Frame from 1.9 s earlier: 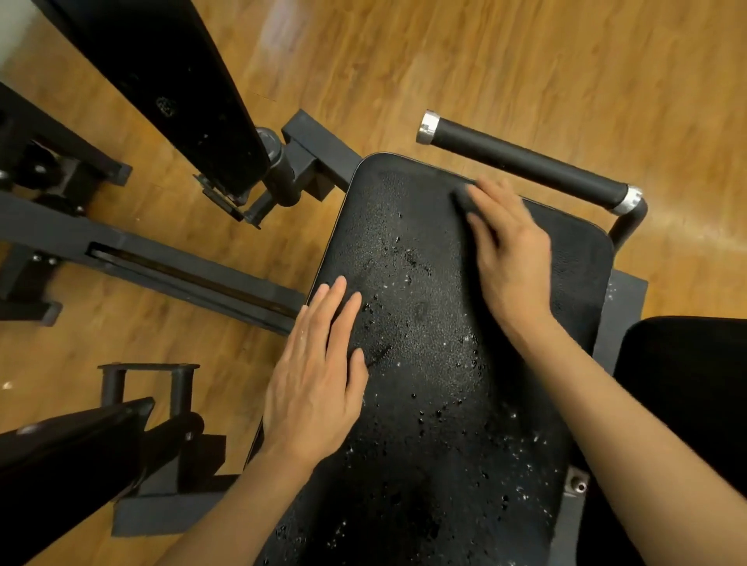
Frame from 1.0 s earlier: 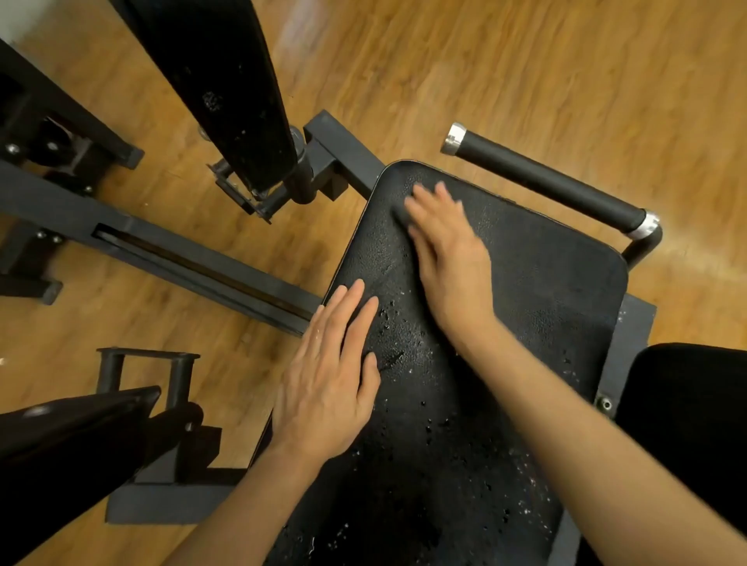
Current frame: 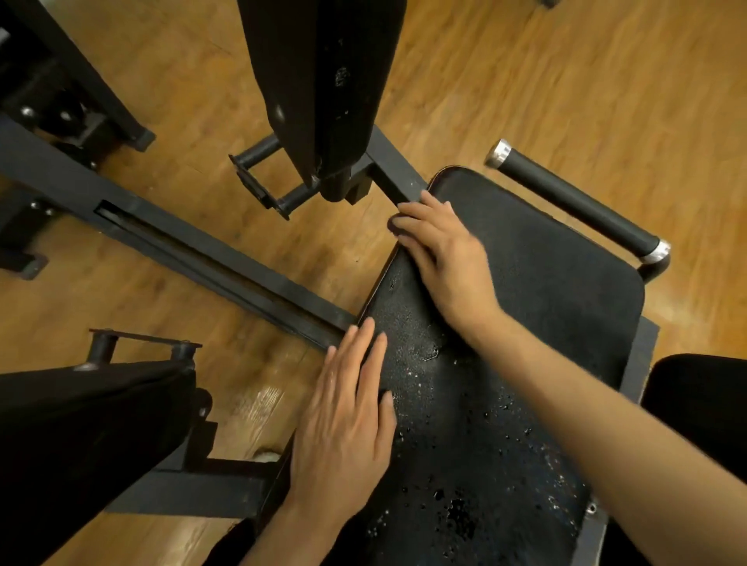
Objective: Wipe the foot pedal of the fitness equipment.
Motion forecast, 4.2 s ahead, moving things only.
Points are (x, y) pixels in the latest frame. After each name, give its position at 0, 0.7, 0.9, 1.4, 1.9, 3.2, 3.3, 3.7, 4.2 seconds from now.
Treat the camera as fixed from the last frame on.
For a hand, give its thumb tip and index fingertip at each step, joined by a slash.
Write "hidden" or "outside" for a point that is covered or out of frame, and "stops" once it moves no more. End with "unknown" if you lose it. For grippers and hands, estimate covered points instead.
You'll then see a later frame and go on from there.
gray and yellow towel: (396, 224) (374, 284) (400, 216) (416, 293) (467, 253) (525, 327) (520, 347) (561, 340) (606, 307)
left hand: (385, 393)/(378, 335) (385, 389)/(375, 334) (385, 387)/(376, 332) (384, 387)/(374, 332) (387, 395)/(389, 341) (393, 403)/(396, 347) (397, 409)/(403, 354) stops
right hand: (404, 236)/(394, 226) (383, 304)/(371, 287) (409, 227)/(399, 212) (423, 311)/(422, 282) (480, 260)/(476, 243) (536, 347)/(538, 320) (538, 367)/(535, 339) (580, 365)/(577, 334) (615, 336)/(625, 304)

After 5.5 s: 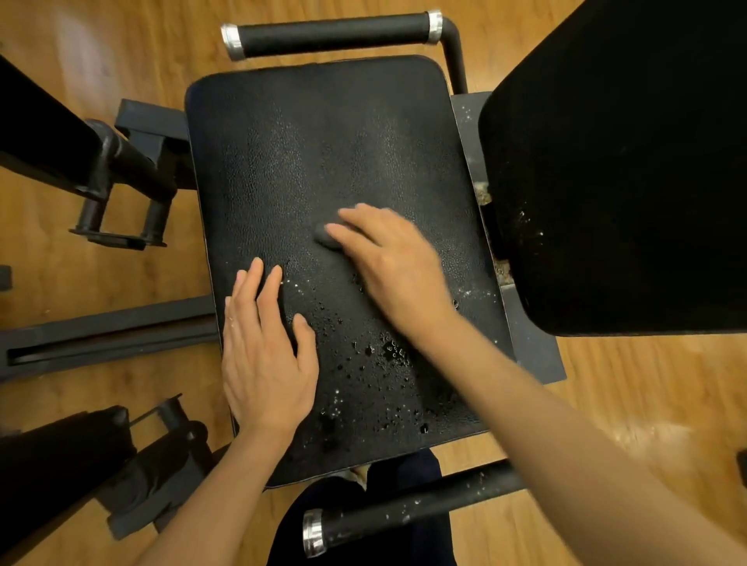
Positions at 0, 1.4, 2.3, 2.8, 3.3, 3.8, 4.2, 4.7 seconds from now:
gray and yellow towel: (327, 236) (327, 292) (254, 279) (202, 220) (211, 336) (187, 297) (203, 362) (254, 356)
left hand: (290, 315)/(268, 270) (289, 319)/(267, 275) (286, 385)/(250, 344) (284, 385)/(252, 342) (278, 387)/(247, 346) (289, 442)/(241, 412) stops
right hand: (353, 246)/(340, 223) (342, 303)/(329, 281) (269, 279)/(254, 262) (218, 228)/(200, 214) (214, 336)/(207, 334) (184, 299)/(184, 292) (209, 360)/(204, 353) (277, 359)/(255, 344)

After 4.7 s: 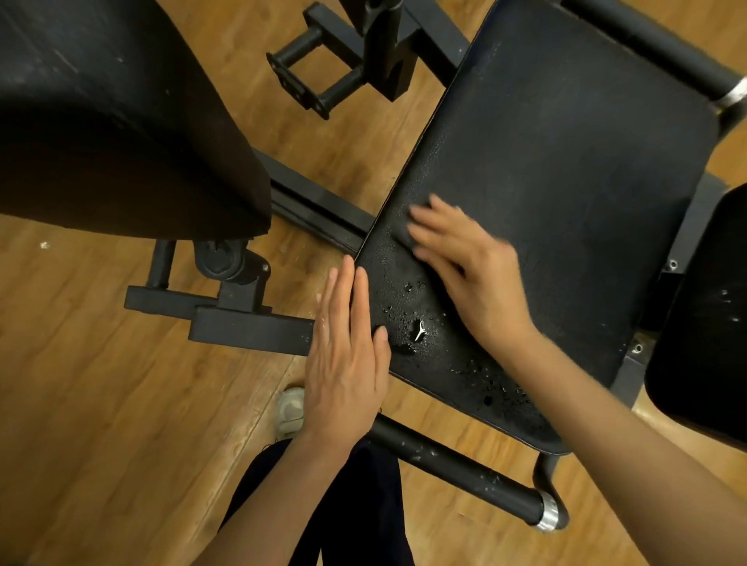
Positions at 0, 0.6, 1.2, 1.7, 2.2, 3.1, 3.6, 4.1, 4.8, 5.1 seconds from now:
gray and yellow towel: (405, 235) (371, 233) (415, 294) (468, 261) (508, 261) (552, 344) (567, 353) (565, 320) (542, 409) (481, 366)
left hand: (377, 323)/(354, 269) (375, 324)/(353, 270) (392, 340)/(385, 279) (413, 362)/(411, 304) (418, 362)/(413, 303) (414, 363)/(414, 302) (416, 363)/(413, 303) stops
right hand: (421, 251)/(414, 226) (381, 238)/(374, 221) (427, 310)/(418, 286) (490, 285)/(481, 255) (531, 279)/(528, 253) (560, 386)/(575, 344) (566, 400)/(595, 354) (580, 353)/(583, 315) (564, 427)/(547, 400) (505, 372)/(487, 353)

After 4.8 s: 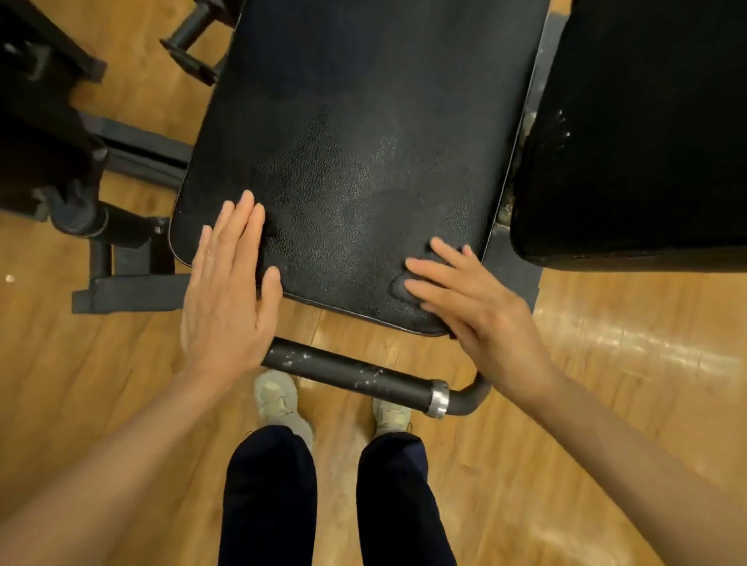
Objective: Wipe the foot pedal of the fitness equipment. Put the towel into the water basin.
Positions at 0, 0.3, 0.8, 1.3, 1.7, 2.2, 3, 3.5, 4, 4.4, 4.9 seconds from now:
gray and yellow towel: (405, 287) (334, 256) (386, 320) (346, 325) (315, 308) (242, 214) (195, 181) (164, 202) (190, 279) (338, 316) (137, 454)
left hand: (265, 263)/(250, 203) (268, 261)/(251, 202) (238, 260)/(196, 205) (210, 272)/(162, 229) (213, 271)/(166, 227) (207, 279)/(168, 239) (201, 311)/(165, 280) (188, 311)/(158, 281) (196, 311)/(159, 283) (193, 321)/(157, 300) outside/(103, 565)
right hand: (429, 299)/(411, 278) (358, 257)/(341, 243) (415, 321)/(390, 306) (378, 314)/(342, 310) (338, 302)/(315, 289) (270, 211)/(244, 195) (220, 186)/(193, 166) (176, 197)/(157, 191) (220, 271)/(194, 266) (392, 335)/(324, 320) (159, 453)/(105, 453)

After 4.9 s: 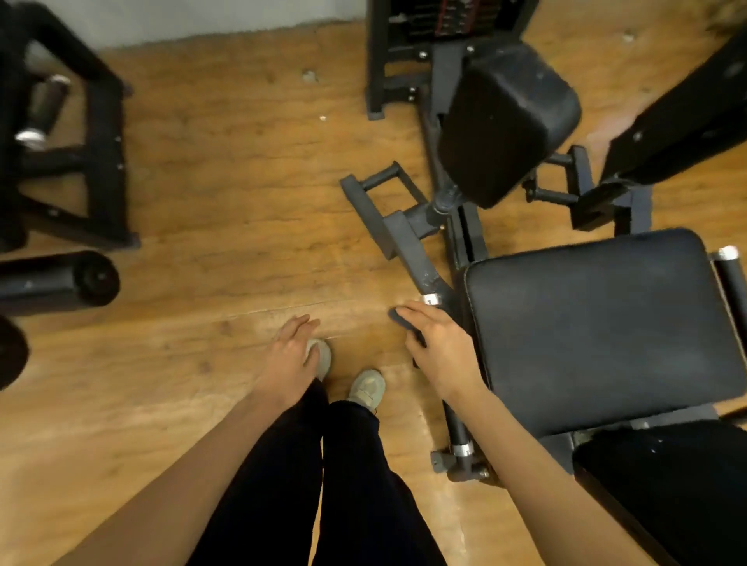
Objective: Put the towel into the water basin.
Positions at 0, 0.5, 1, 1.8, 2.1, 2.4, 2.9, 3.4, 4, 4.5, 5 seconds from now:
gray and yellow towel: (405, 322) (266, 396) (176, 519) outside outside outside outside outside outside outside outside
left hand: (314, 344)/(315, 318) (169, 498)/(167, 477) outside outside outside outside outside outside outside outside outside
right hand: (412, 332)/(397, 308) (273, 398)/(248, 384) (178, 518)/(182, 523) outside outside outside outside outside outside outside outside

